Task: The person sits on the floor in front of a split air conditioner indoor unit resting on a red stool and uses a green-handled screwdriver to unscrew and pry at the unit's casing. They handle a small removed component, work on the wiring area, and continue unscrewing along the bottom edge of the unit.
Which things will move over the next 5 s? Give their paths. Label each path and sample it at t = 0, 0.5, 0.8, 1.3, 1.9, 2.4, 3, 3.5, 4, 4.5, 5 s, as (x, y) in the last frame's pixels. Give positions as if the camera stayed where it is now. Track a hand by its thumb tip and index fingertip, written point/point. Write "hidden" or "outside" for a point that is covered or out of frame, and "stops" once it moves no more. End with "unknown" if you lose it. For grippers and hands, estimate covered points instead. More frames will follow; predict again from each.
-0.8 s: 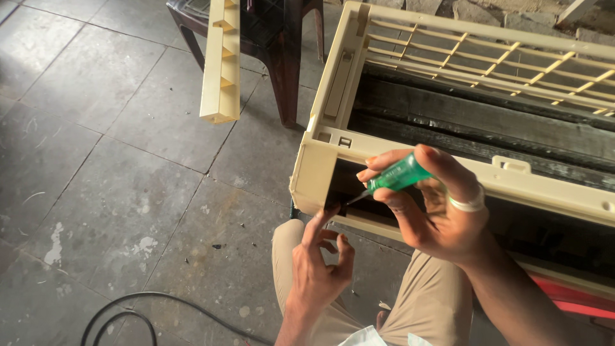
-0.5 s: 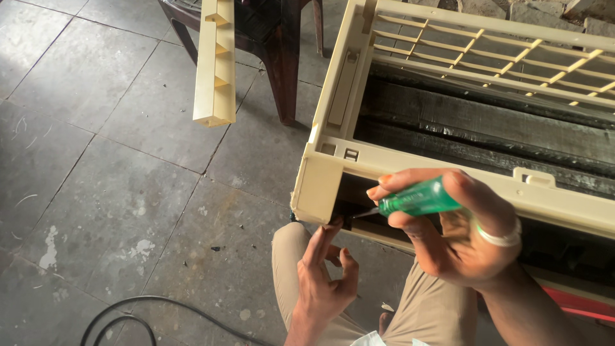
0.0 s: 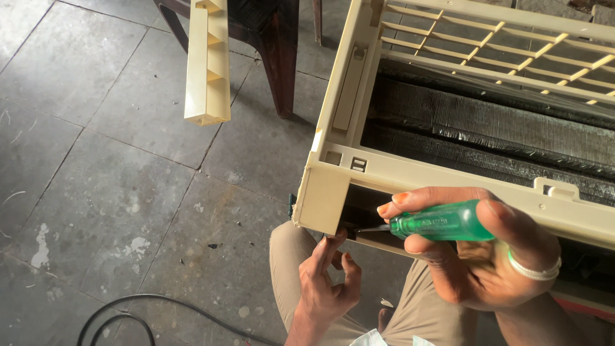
green-handled screwdriver: (428, 223) (429, 227) (427, 227) (426, 242) (418, 226) (403, 228) (401, 214) (383, 214) (379, 237) (367, 214) (379, 209)
left hand: (346, 256)/(325, 234) (347, 257)/(325, 236) (342, 262)/(313, 256) (333, 230)/(300, 194) (329, 229)/(299, 198) (329, 217)/(298, 187) (344, 221)/(301, 180) stops
right hand: (498, 208)/(417, 206) (496, 214)/(417, 210) (490, 216)/(416, 210) (484, 244)/(411, 227) (425, 265)/(432, 229) (409, 238)/(416, 213) (385, 205)/(377, 160) (371, 220)/(358, 174) (367, 239)/(349, 205) (348, 224)/(337, 183) (351, 214)/(358, 176)

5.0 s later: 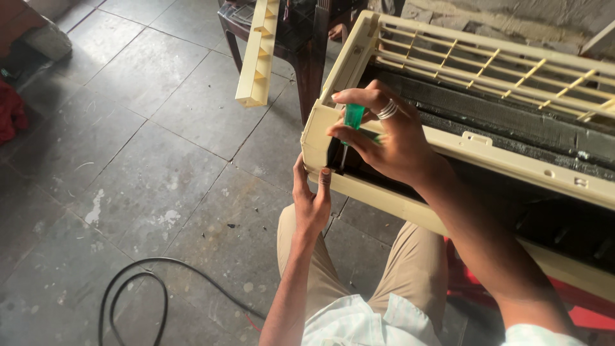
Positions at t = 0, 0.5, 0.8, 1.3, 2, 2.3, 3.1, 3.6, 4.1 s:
green-handled screwdriver: (351, 126) (345, 133) (347, 134) (350, 140) (346, 132) (345, 135) (341, 137) (346, 134) (346, 134)
left hand: (332, 149)/(309, 126) (336, 141)/(311, 129) (335, 139)/(308, 128) (344, 134)/(319, 130) (344, 137)/(318, 142) (341, 141)/(318, 138) (339, 145)/(318, 145) (341, 140)/(319, 140) (339, 140)/(317, 139)
right hand: (334, 131)/(338, 100) (338, 134)/(336, 118) (334, 131)/(334, 118) (326, 94)/(352, 134) (338, 88)/(355, 125) (338, 93)/(351, 129) (325, 96)/(343, 139) (339, 85)/(349, 126) (358, 82)/(353, 122)

